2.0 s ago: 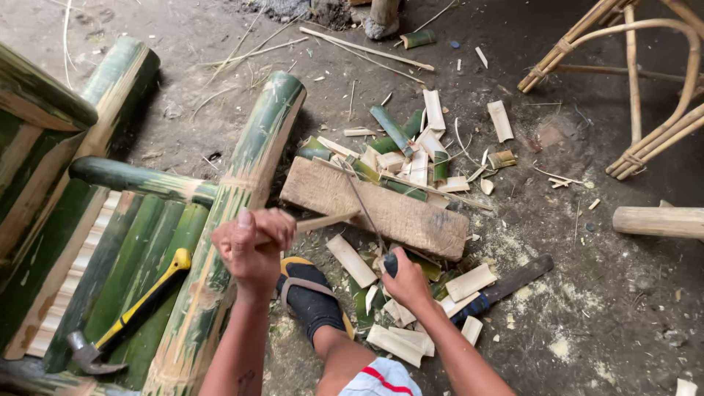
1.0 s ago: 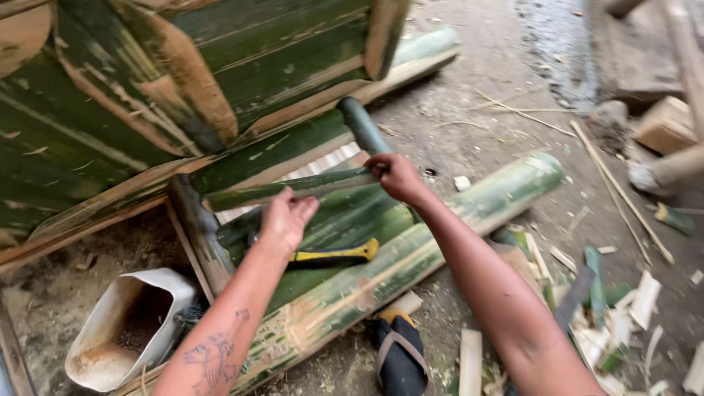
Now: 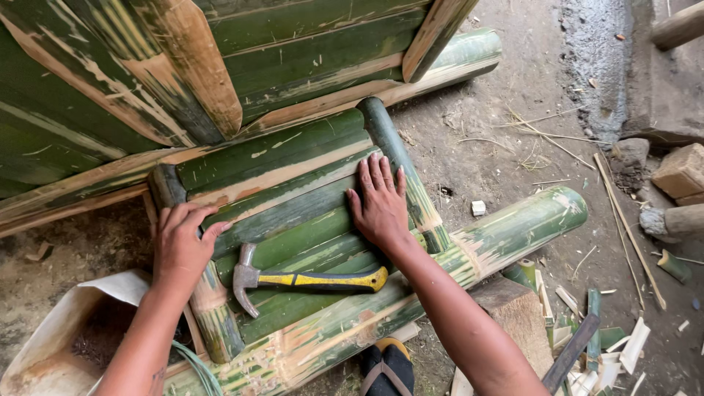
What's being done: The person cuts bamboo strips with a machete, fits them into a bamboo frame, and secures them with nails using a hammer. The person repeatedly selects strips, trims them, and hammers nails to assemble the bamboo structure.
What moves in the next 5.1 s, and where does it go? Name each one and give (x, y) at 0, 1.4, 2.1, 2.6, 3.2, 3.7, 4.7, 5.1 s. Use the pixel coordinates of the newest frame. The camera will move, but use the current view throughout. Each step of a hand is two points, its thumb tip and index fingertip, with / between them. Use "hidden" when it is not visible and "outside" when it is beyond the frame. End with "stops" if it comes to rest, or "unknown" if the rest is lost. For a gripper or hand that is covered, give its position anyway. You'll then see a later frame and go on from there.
yellow and black claw hammer: (306, 280) (306, 280) (226, 299) (165, 321) (237, 306) (418, 194) (410, 182) (415, 177)
left hand: (226, 226)/(214, 209) (218, 229)/(219, 213) (84, 292)/(88, 290) (134, 295)/(136, 288) (107, 278)/(102, 284) (365, 157)/(368, 156) (379, 147)/(372, 146) (375, 152)/(373, 149)
right hand: (352, 190)/(367, 159) (353, 186)/(364, 154) (253, 314)/(255, 291) (194, 349)/(204, 328) (248, 335)/(249, 312) (413, 225)/(416, 205) (414, 212)/(422, 218) (417, 209)/(424, 216)

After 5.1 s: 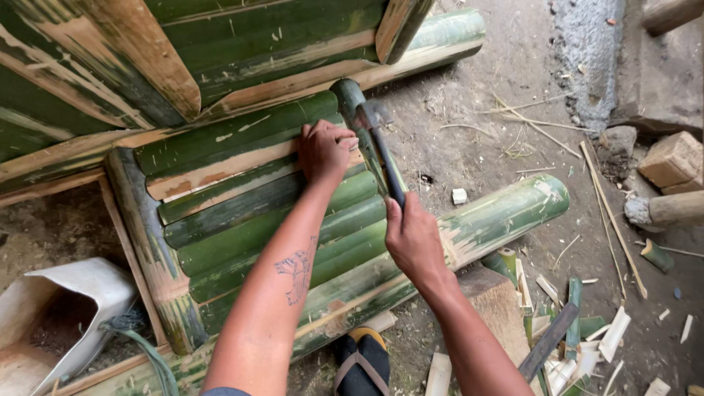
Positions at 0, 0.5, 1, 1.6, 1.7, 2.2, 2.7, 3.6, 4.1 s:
yellow and black claw hammer: (387, 168) (392, 171) (384, 160) (251, 233) (227, 239) (215, 234) (183, 282) (224, 250) (216, 247)
left hand: (350, 143)/(348, 140) (344, 152)/(336, 135) (344, 149)/(331, 135) (79, 250)/(86, 237) (49, 301)/(50, 291) (92, 316)/(88, 306) (68, 302)/(80, 293) (128, 221)/(131, 216) (144, 218)/(149, 218)
right hand: (389, 202)/(396, 209) (394, 199)/(402, 201) (392, 195)/(402, 201) (261, 265)/(284, 267) (231, 272)/(258, 273) (206, 266)/(238, 262) (161, 325)/(197, 330) (214, 292)/(238, 299) (201, 289)/(221, 300)

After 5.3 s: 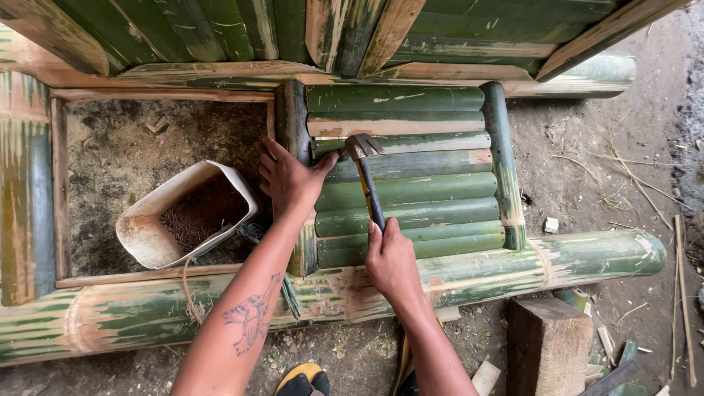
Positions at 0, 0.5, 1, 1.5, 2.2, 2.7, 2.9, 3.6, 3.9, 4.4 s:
yellow and black claw hammer: (372, 196) (372, 191) (364, 182) (354, 180) (342, 183) (387, 198) (427, 228) outside hidden hidden
left hand: (335, 158)/(262, 138) (336, 154)/(267, 138) (335, 153)/(268, 135) (335, 153)/(269, 135) (331, 153)/(267, 134) (316, 151)/(268, 132) (310, 180)/(284, 151) outside outside outside
right hand: (373, 225)/(382, 237) (375, 219)/(382, 235) (360, 208)/(367, 219) (357, 207)/(367, 221) (355, 213)/(367, 223) (389, 226)/(397, 235) (425, 252)/(441, 243) outside outside outside

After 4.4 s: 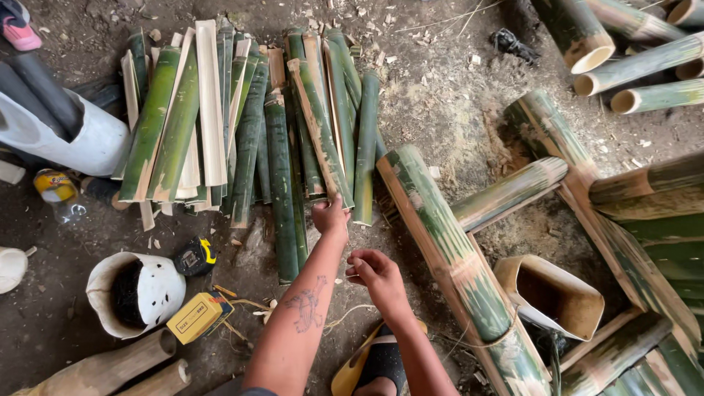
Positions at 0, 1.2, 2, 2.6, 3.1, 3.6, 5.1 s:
green bamboo strip with peeled edge: (320, 132) (289, 215) (317, 134) (305, 115) (305, 115) hidden hidden
dark green split bamboo strip: (301, 116) (301, 116) (301, 116) (324, 96) (298, 88) (297, 86) (265, 82)
olive and tan split bamboo strip: hidden hidden hidden (351, 114) (348, 130) (334, 117) (327, 124)
left hand: (339, 193)/(336, 201) (329, 257)/(303, 255) (322, 200)/(308, 193) (346, 161)/(302, 147) (296, 160)/(292, 155) (298, 153)/(273, 150) (299, 148)/(274, 122)
right hand: (356, 261)/(351, 256) (329, 310)/(333, 299) (334, 232)/(335, 222) (354, 172)/(365, 154) (348, 179)/(347, 172) (328, 171)/(342, 145) (338, 163)/(333, 159)

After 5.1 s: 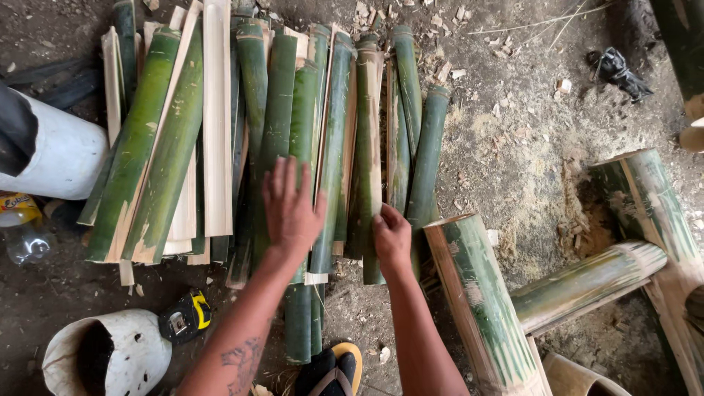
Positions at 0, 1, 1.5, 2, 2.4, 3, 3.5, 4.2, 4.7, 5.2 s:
green bamboo strip with notched end: (331, 154) (305, 152) (301, 145) (303, 147) (287, 140) (322, 132) (329, 134) (353, 138) hidden hidden
olive and tan split bamboo strip: (370, 160) (376, 162) (353, 148) (378, 149) (322, 147) (349, 154) (346, 156) (385, 145) outside outside
left hand: (327, 191)/(301, 156) (295, 186)/(316, 184) (302, 200)/(309, 197) (306, 205)/(306, 201) (300, 195)/(294, 185) (315, 184)/(304, 155) (328, 193)/(303, 160) (372, 212)/(388, 172) outside/(673, 393) outside
right hand: (373, 213)/(369, 203) (367, 216)/(377, 202) (321, 210)/(355, 191) (368, 220)/(386, 203) (329, 234)/(333, 215) (350, 217)/(356, 197) (326, 223)/(344, 203) (422, 243)/(411, 257) outside outside

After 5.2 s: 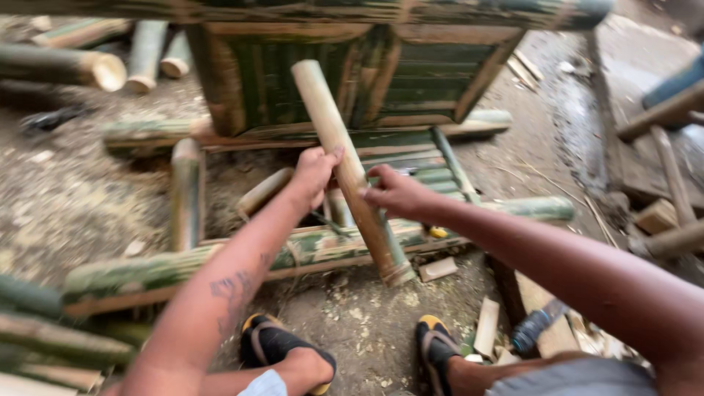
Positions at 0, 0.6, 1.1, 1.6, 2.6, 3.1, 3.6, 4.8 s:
machete with blue handle: (547, 316) (547, 316) (547, 316) (528, 299) (541, 321) (541, 312) (533, 311) (542, 313)
olive and tan split bamboo strip: (350, 173) (430, 179) (453, 187) (492, 263) (523, 242) (533, 245) (528, 246) (520, 242)
left hand: (341, 146)/(345, 157) (428, 185)/(429, 189) (452, 194)/(454, 195) (487, 269)/(490, 272) (519, 268)/(522, 260) (533, 267)/(533, 262) (527, 266)/(529, 263) (522, 266)/(520, 262)
right hand: (363, 191)/(371, 181) (442, 204)/(449, 185) (454, 219)/(464, 202) (499, 301)/(523, 312) (526, 354)/(535, 358) (526, 348)/(535, 350) stops

